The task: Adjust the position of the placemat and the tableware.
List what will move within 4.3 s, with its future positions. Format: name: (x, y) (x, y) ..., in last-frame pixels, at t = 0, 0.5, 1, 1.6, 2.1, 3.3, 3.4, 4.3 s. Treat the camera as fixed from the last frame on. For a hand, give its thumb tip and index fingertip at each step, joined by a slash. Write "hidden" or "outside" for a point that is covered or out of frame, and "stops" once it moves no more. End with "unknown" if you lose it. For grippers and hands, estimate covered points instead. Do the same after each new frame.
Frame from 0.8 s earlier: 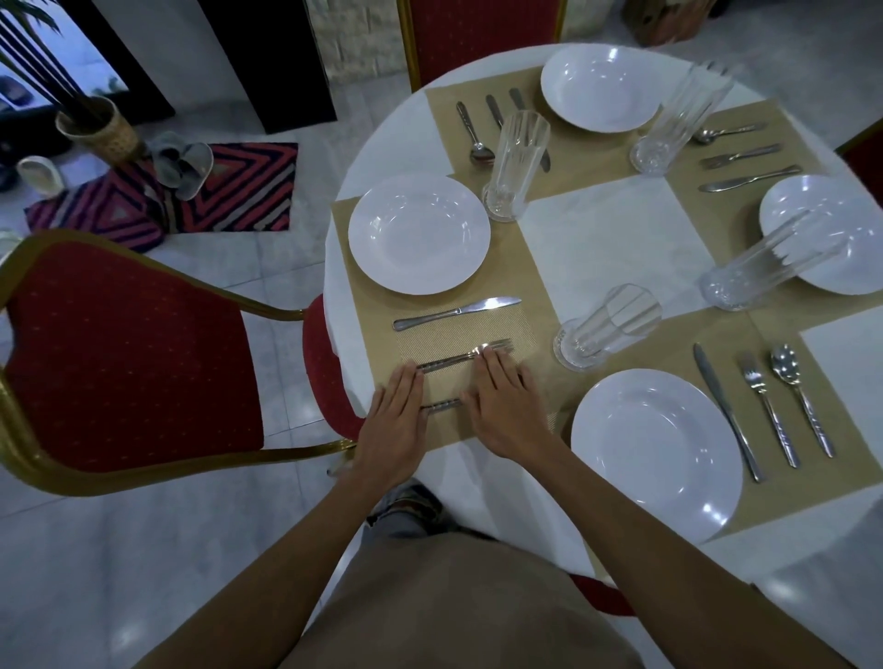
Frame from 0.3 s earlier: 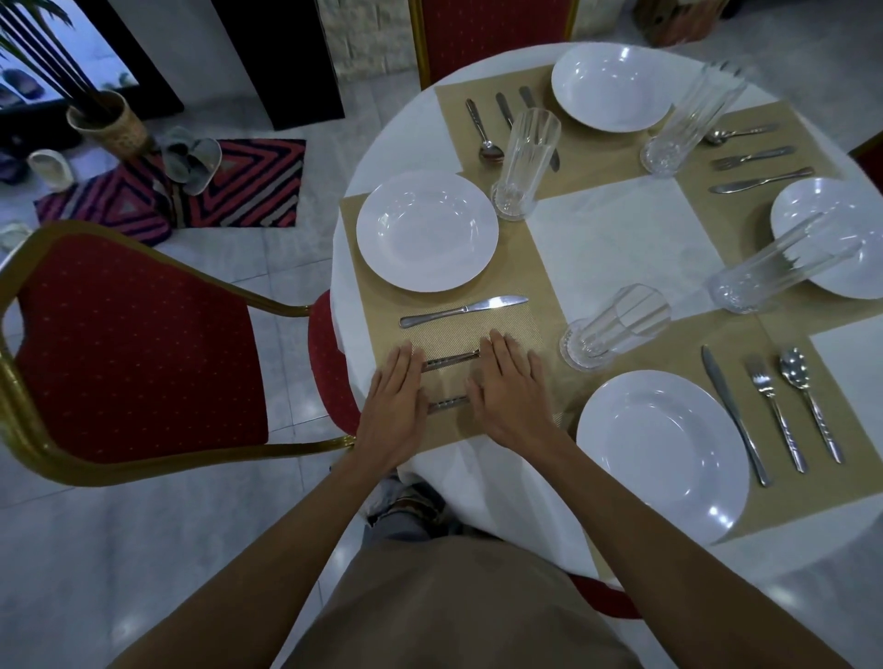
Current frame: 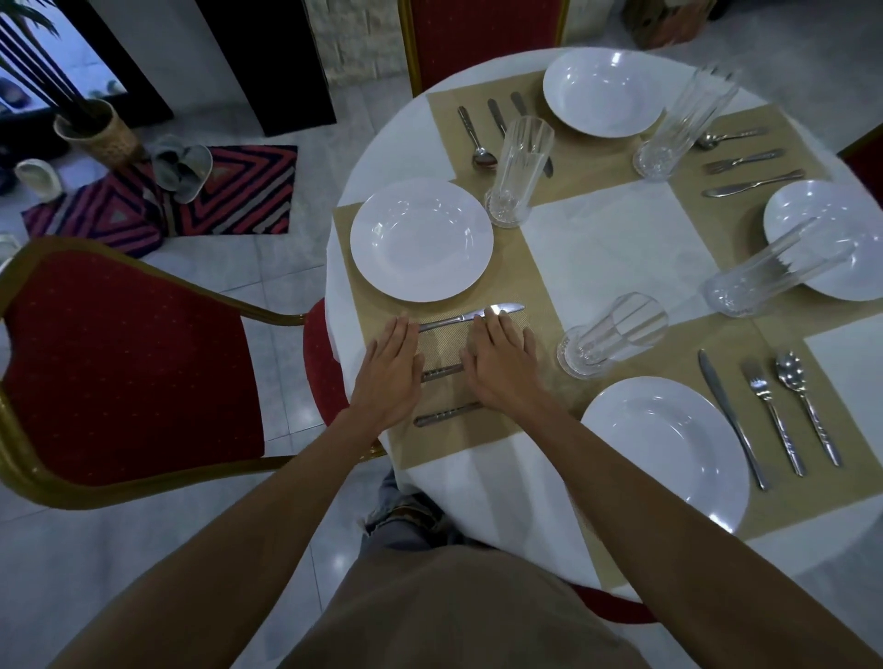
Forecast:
left hand: (418, 353)/(410, 318) (415, 371)/(409, 337) (414, 367)/(410, 333) (415, 368)/(409, 332) (407, 363)/(397, 326) (392, 381)/(392, 332) stops

